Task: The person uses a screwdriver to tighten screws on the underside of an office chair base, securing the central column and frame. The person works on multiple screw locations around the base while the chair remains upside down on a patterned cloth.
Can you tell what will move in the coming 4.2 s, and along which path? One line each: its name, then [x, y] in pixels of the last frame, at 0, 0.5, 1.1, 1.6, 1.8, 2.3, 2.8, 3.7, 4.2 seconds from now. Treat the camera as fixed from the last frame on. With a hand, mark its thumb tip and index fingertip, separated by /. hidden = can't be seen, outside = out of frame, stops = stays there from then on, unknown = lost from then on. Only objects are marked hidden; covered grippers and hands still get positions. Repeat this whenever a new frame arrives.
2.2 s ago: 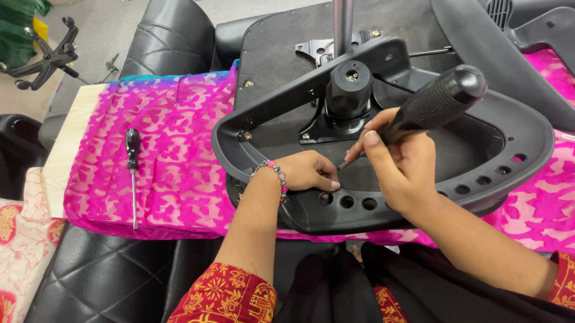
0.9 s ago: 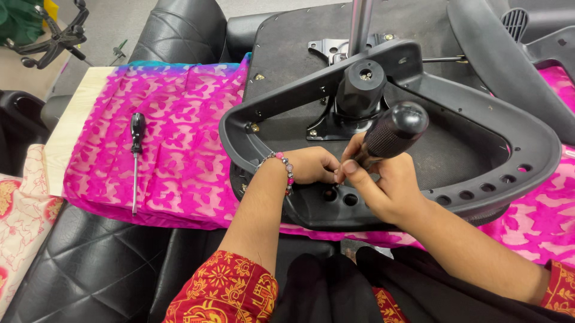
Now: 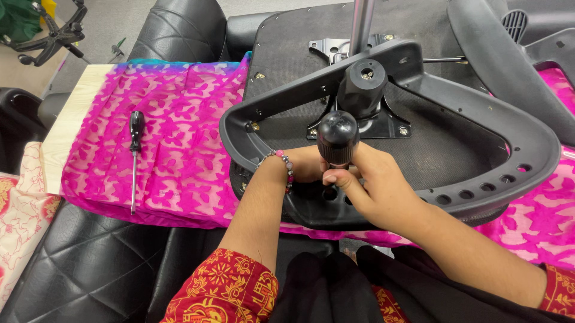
large black-handled screwdriver: [338, 144] [317, 161] [388, 134] [417, 149] [409, 143] [401, 156] [386, 164] [340, 115] [343, 121]
left hand: [336, 180]/[346, 175] [332, 182]/[334, 178] [340, 185]/[338, 186] [339, 184]/[338, 186] [339, 183]/[338, 186] [341, 181]/[337, 185] [336, 181]/[335, 184] [334, 192]/[339, 184] [331, 194]/[333, 184]
right hand: [329, 172]/[330, 161] [325, 176]/[335, 159] [351, 153]/[346, 142] [370, 159]/[368, 157] [361, 156]/[361, 161] [353, 166]/[363, 174] [341, 174]/[349, 172] [326, 163]/[326, 151] [317, 167]/[332, 159]

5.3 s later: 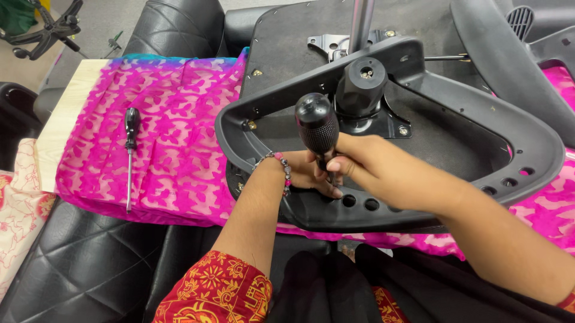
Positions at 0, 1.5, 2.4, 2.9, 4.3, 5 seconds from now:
large black-handled screwdriver: [319, 131] [305, 143] [310, 136] [327, 119] [350, 111] [335, 147]
left hand: [339, 199]/[337, 189] [339, 195]/[339, 181] [334, 202]/[337, 184] [338, 208]/[336, 187] [336, 203]/[338, 181] [336, 203]/[344, 175]
right hand: [325, 165]/[315, 159] [322, 165]/[313, 154] [297, 171]/[289, 161] [323, 165]/[315, 165] [301, 134]/[315, 152] [312, 190]/[274, 181]

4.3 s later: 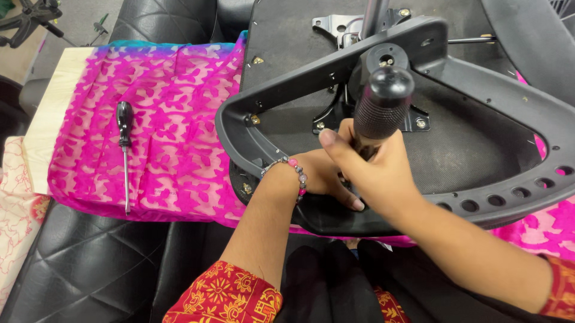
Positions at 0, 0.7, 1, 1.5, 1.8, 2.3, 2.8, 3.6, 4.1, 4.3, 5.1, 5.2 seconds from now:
large black-handled screwdriver: [379, 111] [368, 159] [357, 126] [389, 161] [488, 129] [374, 145] [374, 137] [388, 117] [392, 125] [391, 127] [391, 146] [394, 147]
black plastic armrest frame with round holes: [453, 73] [453, 73] [453, 73] [453, 73] [453, 73] [458, 73] [457, 75] [470, 83] [482, 85] [481, 85] [484, 88] [487, 88]
left hand: [357, 209]/[356, 183] [356, 208]/[362, 175] [357, 208]/[360, 181] [361, 203]/[356, 190] [359, 193]/[352, 194] [352, 185]/[348, 188] [350, 186]/[345, 191] [417, 214]/[380, 195] [444, 206]/[399, 201] [442, 205]/[398, 199] [439, 204]/[405, 198] [440, 204]/[405, 198]
right hand: [323, 139]/[338, 158] [345, 211]/[296, 196] [326, 186]/[318, 199] [335, 155]/[329, 160] [396, 125]/[384, 136] [372, 162]/[384, 153] [374, 153]/[382, 139] [389, 136]/[398, 121] [388, 142]/[399, 128] [387, 145]/[399, 133] [387, 160]/[395, 140] [387, 160]/[395, 141]

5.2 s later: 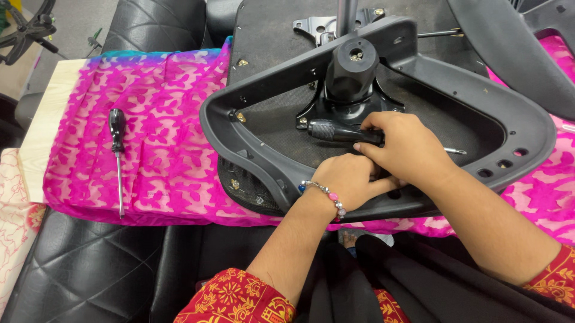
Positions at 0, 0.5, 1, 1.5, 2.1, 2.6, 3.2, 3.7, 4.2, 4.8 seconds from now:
large black-handled screwdriver: [364, 135] [371, 86] [487, 55] [543, 74] [528, 51] [514, 44] [472, 52] [522, 65] [546, 50] [542, 71]
left hand: [406, 184]/[379, 184] [407, 183]/[371, 180] [359, 113]/[347, 116] [326, 67]/[317, 63] [350, 61]/[347, 49] [355, 52]/[351, 37] [361, 52]/[356, 50] [361, 51]/[358, 51] [365, 50]/[358, 56] [369, 48]/[358, 61]
right hand: [358, 148]/[365, 130] [378, 106]/[378, 98] [458, 75]/[449, 71] [509, 64]/[505, 59] [471, 50]/[483, 33] [432, 43]/[452, 20] [405, 48]/[425, 32] [451, 55]/[472, 38] [526, 40]/[522, 36] [526, 60]/[515, 59]

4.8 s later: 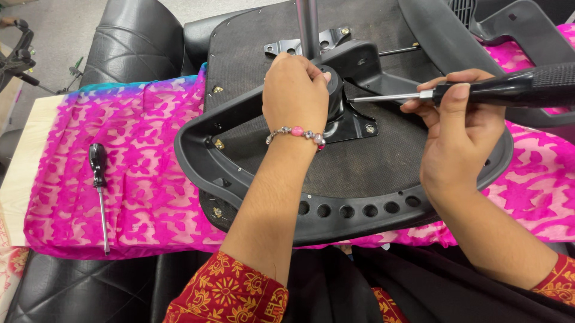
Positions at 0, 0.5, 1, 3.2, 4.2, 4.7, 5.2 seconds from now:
large black-handled screwdriver: [476, 92] [489, 89] [491, 89] hidden outside outside [421, 101]
left hand: [327, 75]/[318, 87] [322, 70]/[315, 75] [313, 58]/[316, 55] [324, 77]/[311, 68] [323, 78]/[310, 71] [322, 87]/[309, 79] [332, 81]/[323, 66]

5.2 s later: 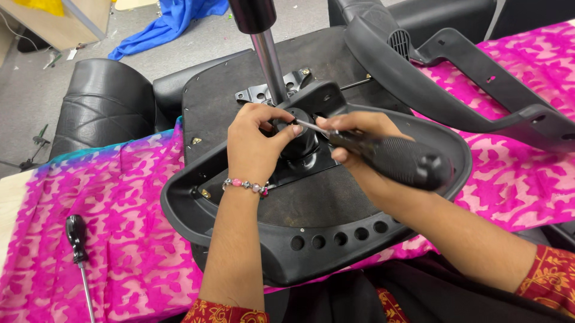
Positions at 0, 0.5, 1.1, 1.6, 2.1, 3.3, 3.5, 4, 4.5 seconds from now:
large black-handled screwdriver: [377, 151] [411, 162] [400, 159] [397, 160] [396, 161] [363, 151] [354, 133] [321, 129] [231, 197]
left hand: [299, 131]/[289, 119] [300, 117]/[298, 117] [290, 114]/[289, 118] [293, 114]/[288, 112] [300, 113]/[297, 114] [285, 137]/[282, 109] [283, 140]/[280, 112] [279, 143]/[277, 120] [271, 142]/[276, 123]
right hand: [334, 149]/[338, 125] [368, 154]/[381, 128] [363, 155]/[375, 130] [357, 155]/[371, 131] [355, 156]/[369, 131] [318, 148]/[335, 122] [305, 135]/[321, 109] [267, 131]/[271, 103] [245, 185]/[228, 161]

